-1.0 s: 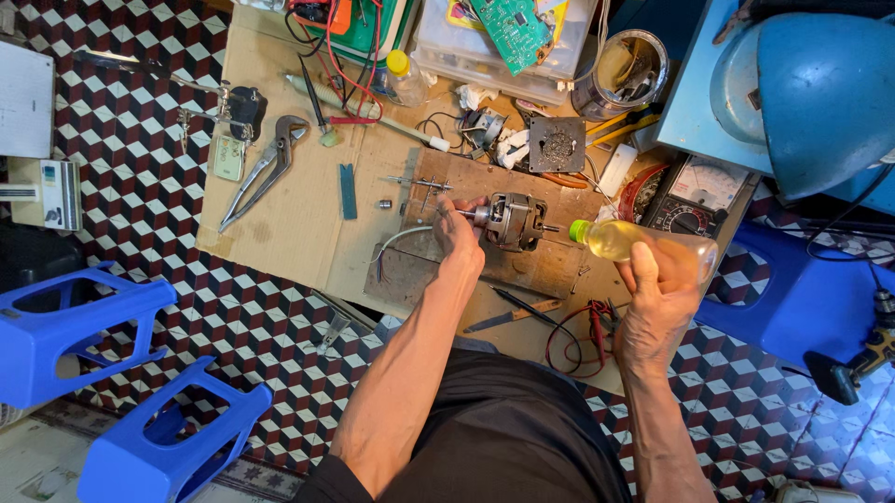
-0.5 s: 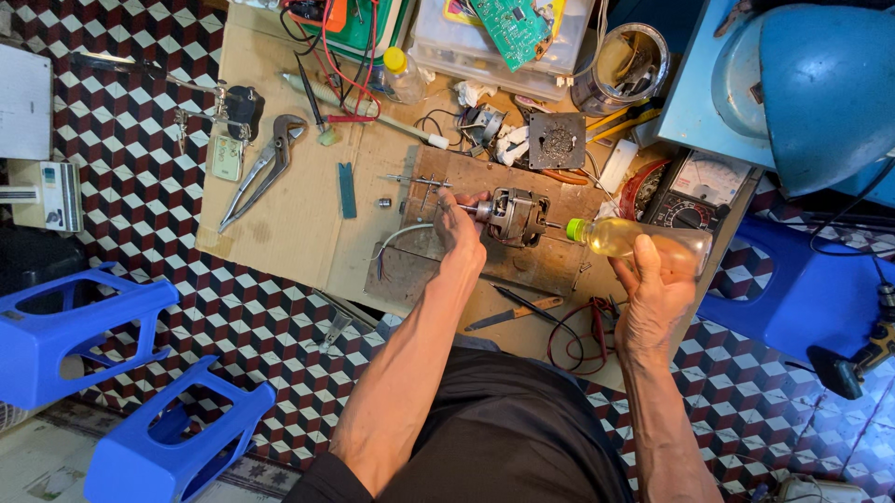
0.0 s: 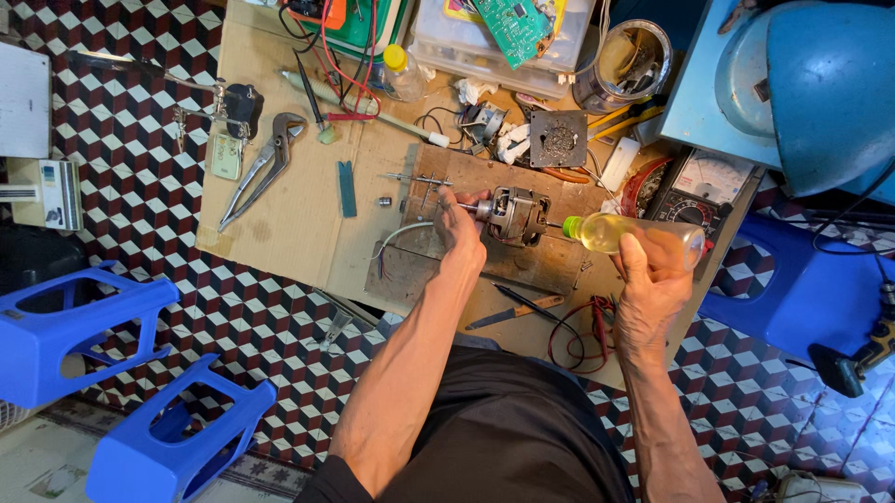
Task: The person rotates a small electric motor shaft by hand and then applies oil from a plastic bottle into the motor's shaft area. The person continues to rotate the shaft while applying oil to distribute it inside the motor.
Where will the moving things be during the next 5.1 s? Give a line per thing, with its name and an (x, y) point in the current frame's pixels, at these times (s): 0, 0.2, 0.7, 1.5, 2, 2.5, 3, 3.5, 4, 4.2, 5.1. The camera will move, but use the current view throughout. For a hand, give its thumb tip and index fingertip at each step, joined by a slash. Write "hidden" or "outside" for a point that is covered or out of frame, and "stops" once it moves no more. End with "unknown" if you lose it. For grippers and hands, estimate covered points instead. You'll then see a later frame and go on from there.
plastic oil bottle with green cap: (636, 239) (630, 240) (626, 240) (625, 239) (627, 239) (633, 240) (628, 239) (627, 239) (627, 238) (637, 242) (636, 280)
right hand: (629, 240)/(638, 229) (619, 243)/(644, 228) (610, 245)/(640, 230) (610, 243)/(635, 228) (612, 244)/(638, 227) (620, 244)/(643, 226) (616, 243)/(638, 227) (613, 244)/(636, 228) (614, 244)/(639, 226) (625, 242)/(639, 230) (648, 265)/(597, 279)

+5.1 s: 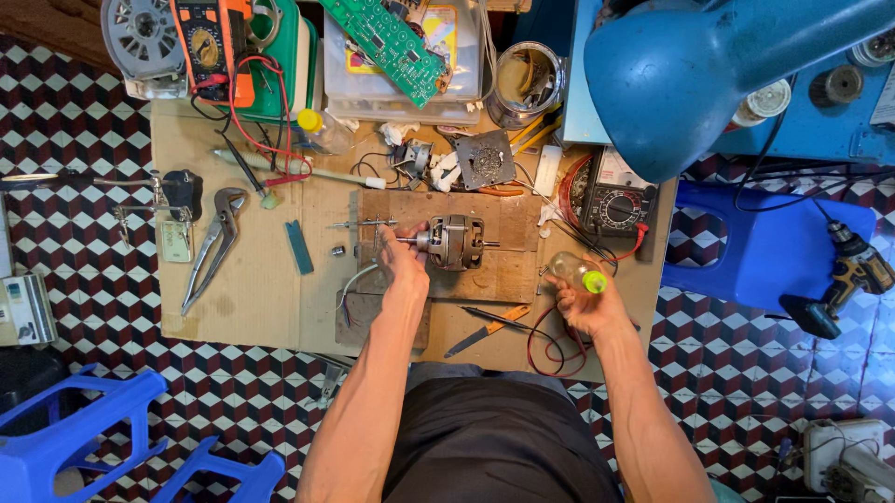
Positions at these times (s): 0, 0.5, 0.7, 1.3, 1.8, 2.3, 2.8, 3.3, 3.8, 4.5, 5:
small electric motor with shaft: (452, 242) (444, 238) (452, 245) (457, 275) (455, 301) (467, 296) (465, 296) (456, 293) (449, 286) stops
left hand: (380, 227)/(402, 233) (369, 228)/(390, 235) (374, 231)/(396, 239) (410, 262)/(421, 236) (433, 329)/(419, 259) (445, 313)/(440, 252) (434, 302)/(446, 252) (427, 290)/(440, 247) (419, 282)/(428, 237) (417, 274)/(429, 239) (417, 286)/(420, 233)
right hand: (587, 254)/(546, 278) (569, 294)/(549, 305) (525, 271)/(521, 275) (513, 287)/(494, 299) (513, 294)/(506, 319) (522, 312)/(507, 323) (512, 326)/(498, 328) (530, 298)/(516, 318) (509, 307)/(500, 320) (502, 297)/(492, 317) (503, 291)/(494, 313)

